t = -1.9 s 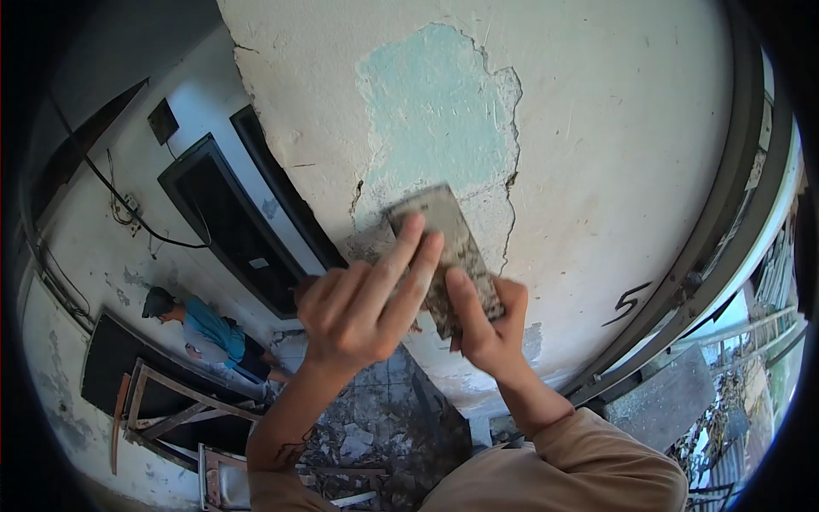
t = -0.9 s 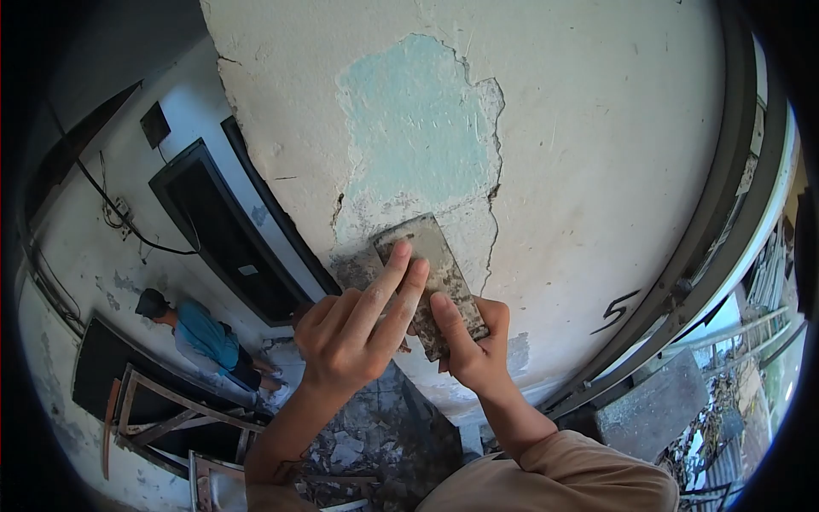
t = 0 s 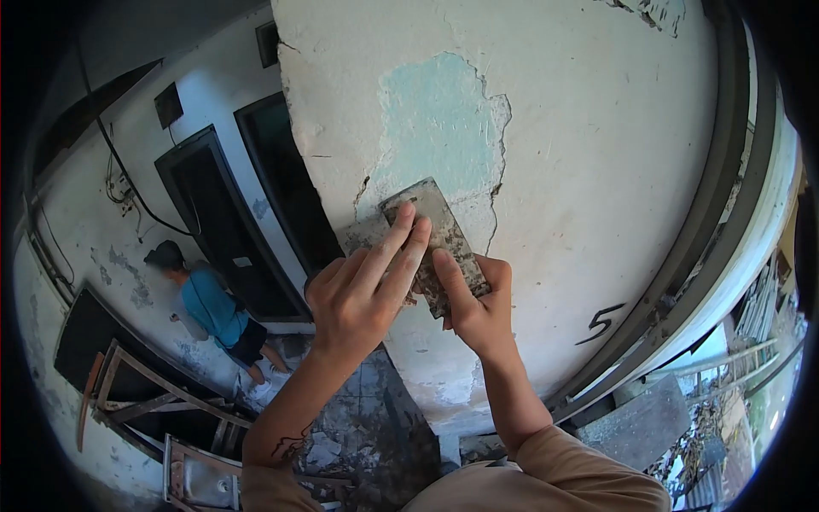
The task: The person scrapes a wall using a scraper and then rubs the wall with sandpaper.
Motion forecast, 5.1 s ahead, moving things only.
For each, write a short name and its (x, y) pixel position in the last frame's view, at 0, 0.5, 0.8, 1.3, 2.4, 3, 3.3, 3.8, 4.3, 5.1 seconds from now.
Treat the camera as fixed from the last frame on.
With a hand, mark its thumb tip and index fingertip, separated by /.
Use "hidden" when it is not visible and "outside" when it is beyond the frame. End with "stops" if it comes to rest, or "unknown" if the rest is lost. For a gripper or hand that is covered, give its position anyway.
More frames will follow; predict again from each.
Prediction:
metal scraper blade: (438, 242) (437, 251) (433, 254) (423, 235) (427, 254) (430, 248) (433, 246) (422, 218) (426, 251) (419, 234)
folded brown sandpaper: (409, 298) hidden hidden hidden (312, 324) (315, 324) (319, 322) (306, 310) (313, 331) (309, 324)
left hand: (397, 253)/(420, 223) (393, 257)/(413, 224) (395, 268)/(408, 227) (394, 266)/(396, 215) (393, 273)/(394, 229) (397, 272)/(398, 225) (400, 273)/(400, 223) (399, 261)/(390, 213) (393, 276)/(391, 229) (392, 274)/(388, 218)
right hand: (436, 251)/(432, 292) (428, 254)/(425, 291) (424, 254)/(424, 294) (417, 249)/(415, 282) (418, 258)/(411, 282) (423, 251)/(415, 274) (427, 251)/(419, 271) (419, 233)/(409, 256) (416, 253)/(407, 274) (413, 247)/(407, 269)

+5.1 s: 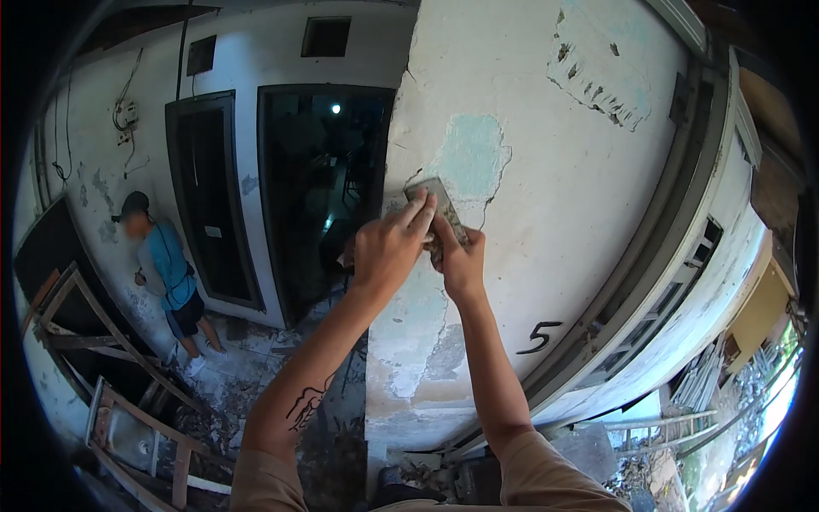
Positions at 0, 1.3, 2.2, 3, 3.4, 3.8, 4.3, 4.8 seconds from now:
metal scraper blade: (443, 211) (450, 214) (456, 202) (454, 225) (458, 213) (457, 206) (459, 218) (488, 465)
folded brown sandpaper: (347, 255) (352, 254) (357, 245) (360, 261) (363, 253) (363, 245) (365, 262) (352, 405)
left hand: (415, 235)/(432, 195) (423, 234)/(436, 197) (425, 225)/(441, 184) (432, 233)/(442, 202) (435, 227)/(446, 198) (428, 229)/(444, 193) (427, 246)/(446, 203) (355, 399)/(360, 381)
right hand: (436, 219)/(427, 233) (442, 220)/(434, 234) (447, 211)/(438, 223) (446, 224)/(437, 235) (452, 221)/(441, 227) (451, 217)/(442, 224) (455, 227)/(448, 245) (482, 461)/(489, 459)

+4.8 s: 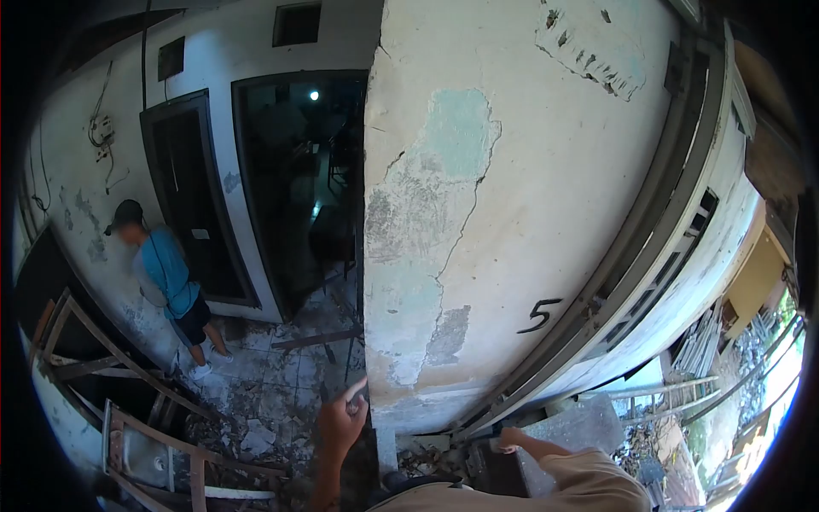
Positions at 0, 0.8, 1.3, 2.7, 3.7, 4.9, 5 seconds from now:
metal scraper blade: (496, 445) (494, 316) (573, 190) (326, 357) (317, 428) (401, 377) (400, 378)
folded brown sandpaper: (354, 404) (317, 436) (311, 395) (282, 431) (295, 455) (352, 394) (352, 395)
left hand: (356, 398)/(360, 379) (326, 427)/(329, 413) (323, 392)/(327, 378) (293, 415)/(288, 404) (306, 446)/(307, 441) (375, 386)/(370, 384) (372, 386)/(368, 383)
right hand: (490, 442)/(498, 440) (494, 314)/(491, 319) (564, 179)/(568, 172) (327, 365)/(326, 356) (319, 416)/(311, 400) (402, 381)/(395, 372) (399, 381)/(394, 373)

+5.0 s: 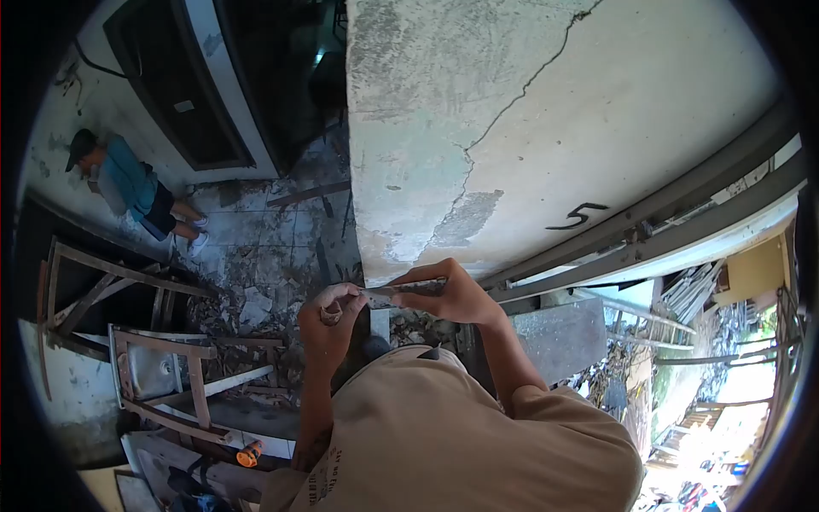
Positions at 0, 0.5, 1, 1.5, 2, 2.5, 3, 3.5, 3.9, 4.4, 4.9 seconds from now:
metal scraper blade: (398, 291) (470, 221) (496, 146) (492, 140) (470, 161) (479, 248) (486, 271) (492, 291) (485, 293) (491, 330) (487, 356)
folded brown sandpaper: (333, 311) (320, 314) (324, 338) (318, 337) (310, 336) (335, 274) (411, 96) (448, 76) (431, 71) (422, 53) (446, 52)
left hand: (360, 298)/(354, 292) (348, 296)/(341, 284) (346, 321)/(342, 311) (335, 318)/(336, 308) (319, 316)/(319, 320) (341, 261)/(315, 238) (416, 109)/(405, 93) (446, 105)/(491, 95) (422, 86)/(475, 77) (410, 55)/(473, 42) (421, 57)/(491, 44)
right hand: (397, 302)/(390, 286) (461, 223)/(453, 210) (502, 142)/(504, 146) (499, 142)/(484, 130) (475, 161)/(464, 152) (474, 247)/(471, 238) unknown

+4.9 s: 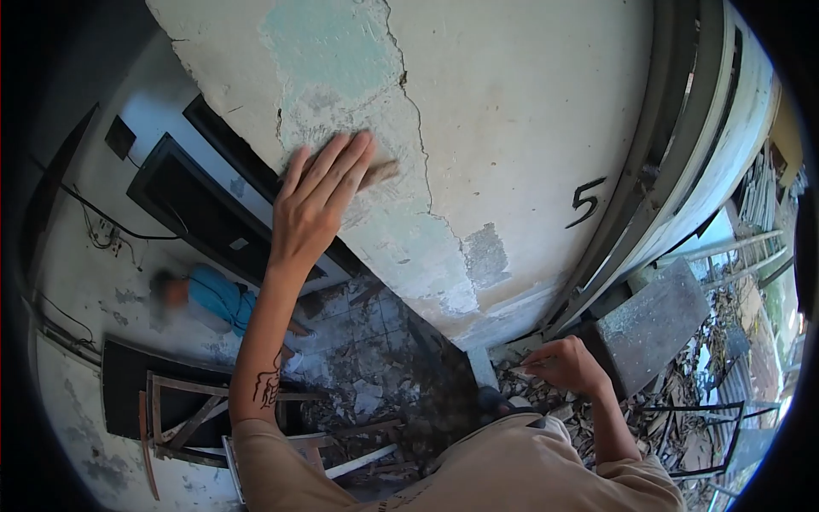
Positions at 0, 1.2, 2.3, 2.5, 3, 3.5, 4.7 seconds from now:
metal scraper blade: (529, 367) (510, 405) (470, 397) (487, 397) (488, 404) (473, 400) (460, 375)
folded brown sandpaper: (351, 170) (323, 174) (363, 156) (328, 183) (346, 197) (365, 169) (368, 181)
left hand: (342, 180)/(371, 146) (322, 179)/(354, 150) (354, 171)/(387, 142) (327, 195)/(358, 167) (339, 207)/(370, 179) (347, 188)/(381, 160) (356, 198)/(382, 173)
right hand: (528, 369)/(526, 362) (508, 407)/(503, 400) (475, 397)/(468, 391) (485, 398)/(477, 394) (488, 407)/(480, 402) (475, 398)/(465, 394) (467, 376)/(456, 373)

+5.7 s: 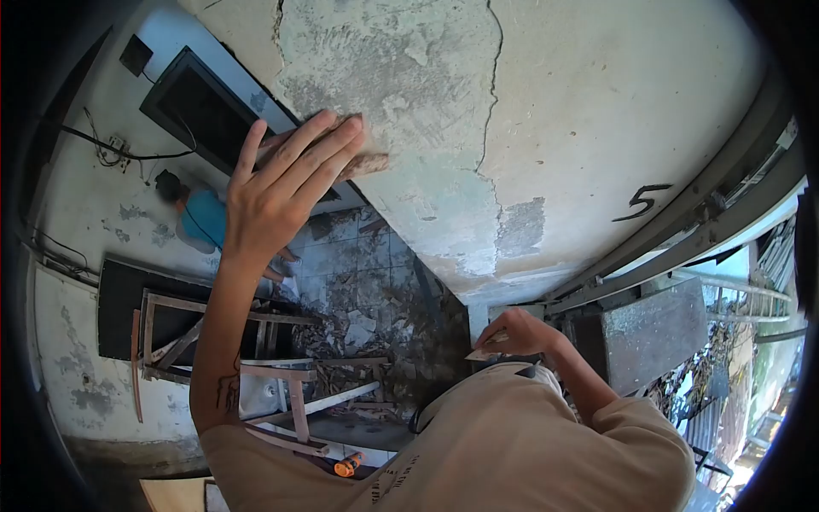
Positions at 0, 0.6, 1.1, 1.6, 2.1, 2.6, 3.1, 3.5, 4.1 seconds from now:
metal scraper blade: (484, 349) (464, 349) (476, 340) (484, 348) (475, 340) (466, 339) (478, 333) (509, 326) (502, 333)
folded brown sandpaper: (326, 154) (428, 114) (368, 151) (357, 147) (406, 120) (412, 132) (399, 133) (382, 142) (409, 138)
left hand: (329, 157)/(365, 135) (409, 133)/(447, 116) (375, 154)/(401, 136) (367, 151)/(392, 129) (394, 139)/(424, 116) (401, 144)/(431, 127) (404, 147)/(436, 126) (381, 159)/(411, 135) (407, 148)/(439, 129)
right hand: (486, 350)/(475, 344) (469, 351)/(458, 345) (481, 341)/(471, 335) (481, 349)/(471, 344) (478, 342)/(469, 336) (473, 342)/(462, 337) (483, 336)/(471, 330) (510, 328)/(503, 322) (504, 333)/(496, 327)

